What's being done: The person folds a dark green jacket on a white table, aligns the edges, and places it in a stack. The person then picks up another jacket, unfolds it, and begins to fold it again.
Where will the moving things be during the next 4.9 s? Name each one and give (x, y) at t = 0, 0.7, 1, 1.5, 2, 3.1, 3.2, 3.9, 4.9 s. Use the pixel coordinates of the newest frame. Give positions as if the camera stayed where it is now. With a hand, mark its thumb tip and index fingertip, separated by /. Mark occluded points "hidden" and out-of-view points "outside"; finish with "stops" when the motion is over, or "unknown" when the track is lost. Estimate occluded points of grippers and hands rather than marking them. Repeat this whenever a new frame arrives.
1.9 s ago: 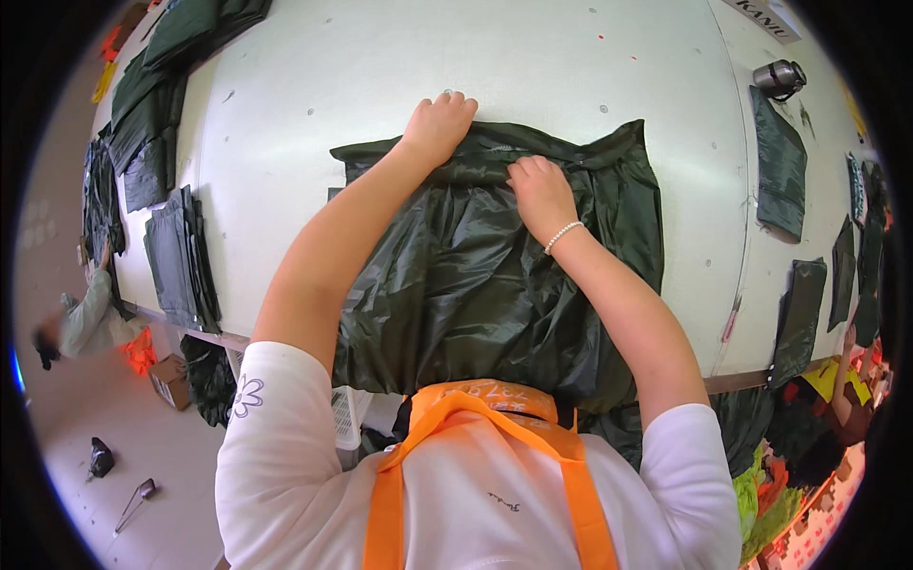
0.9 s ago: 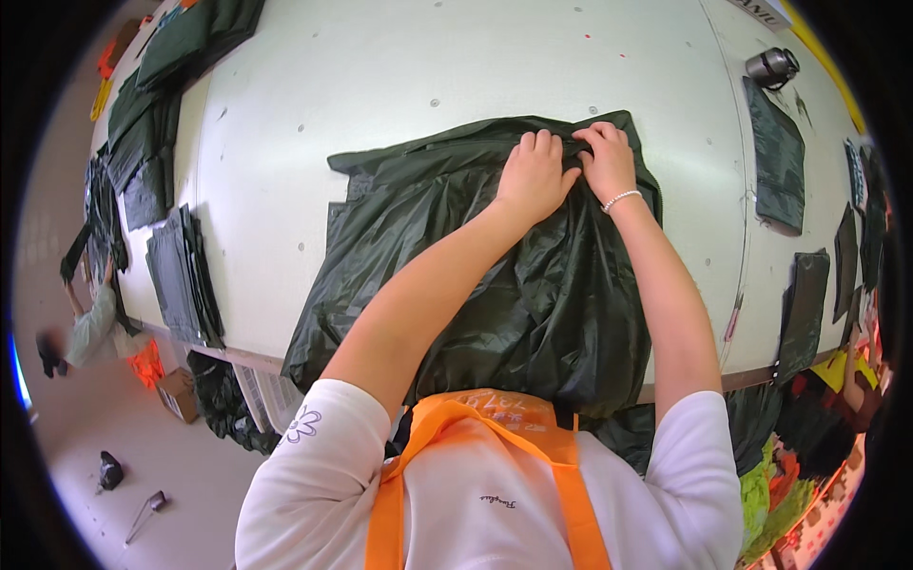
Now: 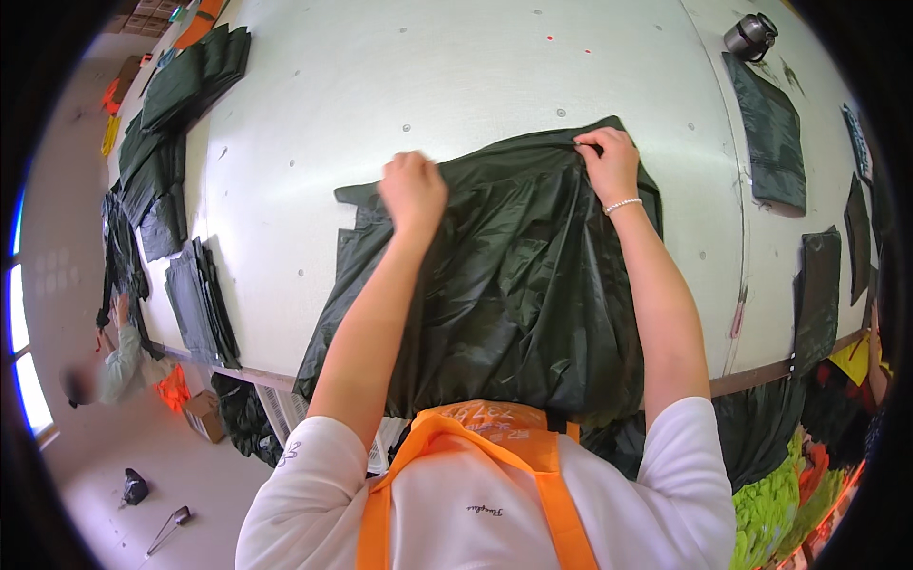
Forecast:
dark green jacket: (499, 278) (484, 293) (463, 317) (419, 386) (419, 375) (413, 374) (414, 373) (408, 380) (406, 383)
pink thread snips: (739, 312) (739, 295) (595, 244) (294, 382) (288, 345) (289, 351) (287, 349) (293, 356) (280, 358)
left hand: (434, 164)/(429, 168) (367, 241)/(363, 249) (358, 267)/(347, 279) (360, 311)/(347, 321) (361, 300)/(353, 291) (346, 288)/(345, 275) (345, 286)/(347, 273) (336, 297)/(340, 281) (330, 294)/(334, 277)
right hand: (579, 145)/(581, 143) (737, 297)/(746, 293) (617, 230)/(626, 213) (353, 299)/(352, 290) (364, 257)/(374, 266) (359, 277)/(366, 261) (358, 275)/(366, 259) (351, 295)/(359, 276) (337, 294)/(348, 279)

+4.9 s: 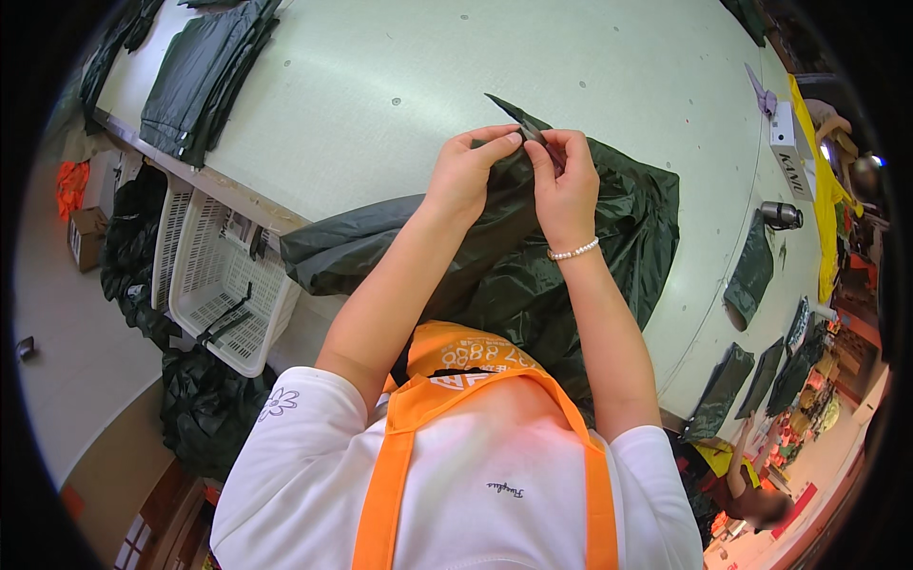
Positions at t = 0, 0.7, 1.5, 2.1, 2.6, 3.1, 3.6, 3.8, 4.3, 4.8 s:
dark green jacket: (514, 266) (521, 261) (530, 266) (542, 251) (547, 239) (624, 254) (631, 255) stops
pink thread snips: (544, 145) (577, 143) (550, 135) (611, 142) (683, 229) (707, 241) (707, 221) (702, 230) stops
left hand: (515, 138)/(517, 129) (540, 142)/(535, 134) (540, 146)/(531, 145) (524, 121)/(511, 121) (619, 161)/(631, 123) (679, 204)/(686, 202) (676, 208)/(683, 201) stops
right hand: (530, 143)/(545, 141) (564, 148)/(578, 138) (570, 144)/(581, 140) (590, 145)/(590, 140) (667, 218)/(666, 222) (683, 226)/(681, 225) (689, 218)/(679, 220) (691, 228)/(683, 232) (692, 223)/(689, 230) (684, 223)/(680, 225)

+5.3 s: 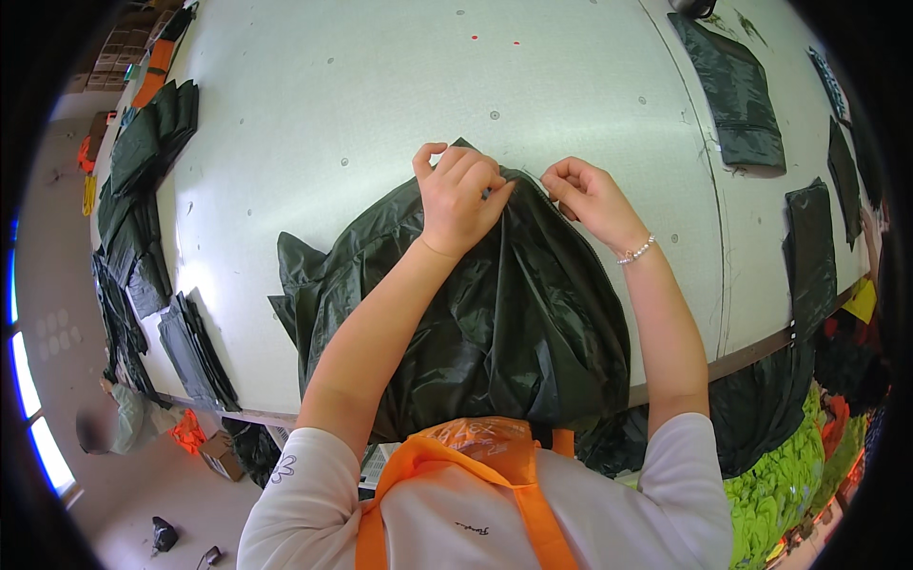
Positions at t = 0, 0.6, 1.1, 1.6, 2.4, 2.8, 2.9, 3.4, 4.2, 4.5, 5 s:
dark green jacket: (478, 306) (477, 294) (422, 335) (538, 561) outside (414, 375) (388, 283) (404, 272) (394, 264) (394, 269) (399, 255)
pink thread snips: (552, 198) (673, 175) (689, 212) stops
left hand: (504, 181)/(492, 187) (467, 237)/(450, 214) (496, 274)/(490, 265) outside outside unknown
right hand: (544, 182)/(544, 188) (669, 176)/(681, 175) (515, 322)/(505, 306) (542, 441)/(540, 431) unknown

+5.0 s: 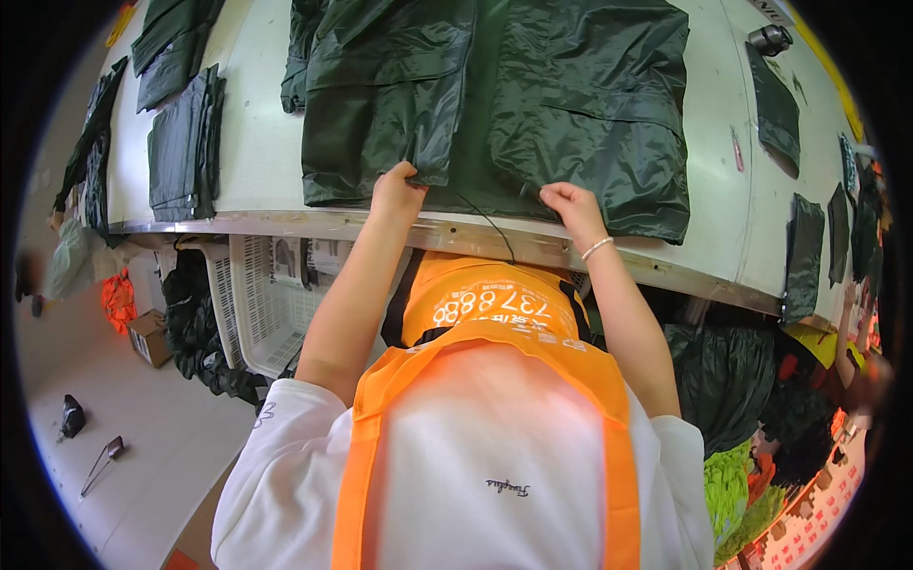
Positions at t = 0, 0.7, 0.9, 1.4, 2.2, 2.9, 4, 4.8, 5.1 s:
dark green jacket: (492, 85) (499, 88) (505, 81) (505, 81) (516, 65) (554, 80) (560, 74) (561, 79) (554, 76)
pink thread snips: (738, 150) (738, 150) (738, 150) (694, 124) (742, 175) (743, 217) (738, 175) (742, 177) (749, 171)
left hand: (411, 169)/(411, 161) (424, 194)/(429, 204) (430, 217)/(434, 240) (649, 154)/(632, 125) (626, 131)/(614, 100) (702, 186)/(707, 170) (719, 177)/(709, 164) (713, 177)/(702, 172) (711, 178)/(702, 173)
right hand: (543, 191)/(540, 194) (562, 225)/(564, 203) (697, 186)/(705, 172) (689, 134)/(693, 136) (722, 165)/(722, 179) (721, 208)/(731, 224) (726, 168)/(723, 173) (724, 173)/(722, 177) (739, 167)/(741, 169)

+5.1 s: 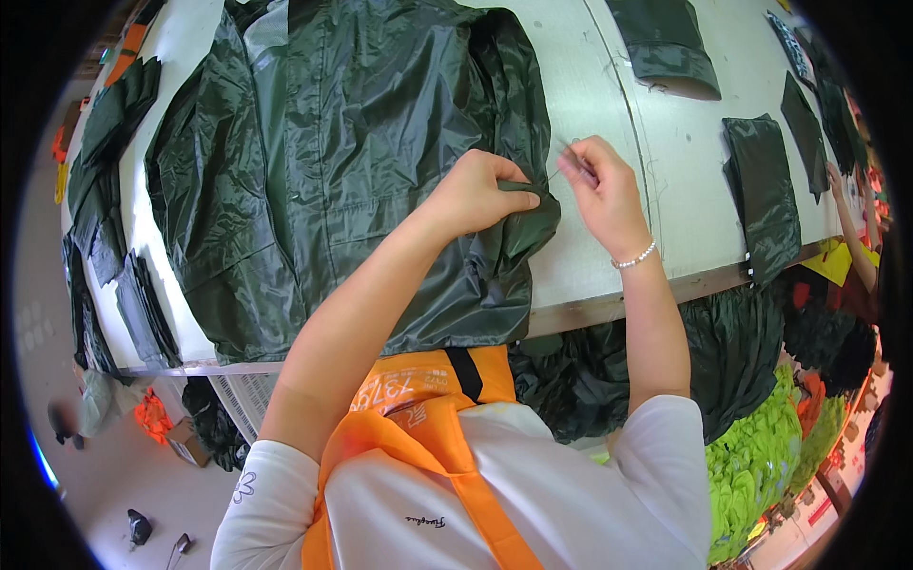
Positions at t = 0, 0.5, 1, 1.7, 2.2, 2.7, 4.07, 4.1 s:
pink thread snips: (581, 162) (570, 194) (569, 194) (572, 189) (572, 196) (584, 194) (526, 277) (540, 278)
left hand: (528, 202)/(519, 197) (531, 194)/(523, 191) (535, 201)/(527, 198) (539, 207)/(529, 200) (531, 206)/(528, 195) (526, 200)/(526, 187) (452, 123)/(442, 118) (451, 125)/(442, 123)
right hand: (564, 165)/(571, 163) (565, 200)/(576, 203) (549, 201)/(567, 193) (553, 197)/(561, 195) (550, 202)/(554, 196) (583, 196)/(582, 197) (510, 227)/(525, 224) (509, 247)/(524, 239)

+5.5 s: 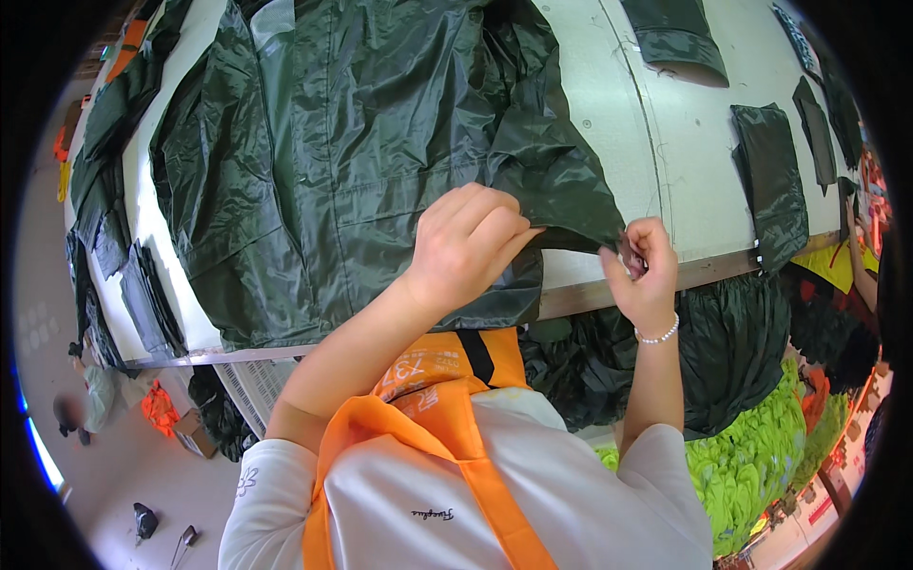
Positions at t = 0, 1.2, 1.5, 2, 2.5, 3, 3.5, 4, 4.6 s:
dark green jacket: (342, 157) (289, 196) (260, 219) (202, 225) (197, 213) (193, 206) (191, 209) (195, 209) (187, 213)
pink thread snips: (632, 258) (584, 212) (468, 237) (186, 295) (190, 236) (173, 224) (169, 246) (181, 232) (175, 230)
left hand: (528, 232)/(517, 225) (515, 268)/(513, 234) (221, 237)/(205, 226) (162, 262)/(155, 260) (170, 268)/(158, 253) (165, 253)/(172, 244) (170, 254)/(176, 251) (172, 247)/(169, 232) (164, 249)/(164, 233)
right hand: (613, 248)/(632, 247) (579, 216)/(585, 213) (448, 240)/(447, 239) (183, 301)/(177, 282) (187, 257)/(191, 237) (176, 250)/(172, 234) (170, 245)/(162, 240) (180, 238)/(181, 232) (173, 231)/(172, 227)

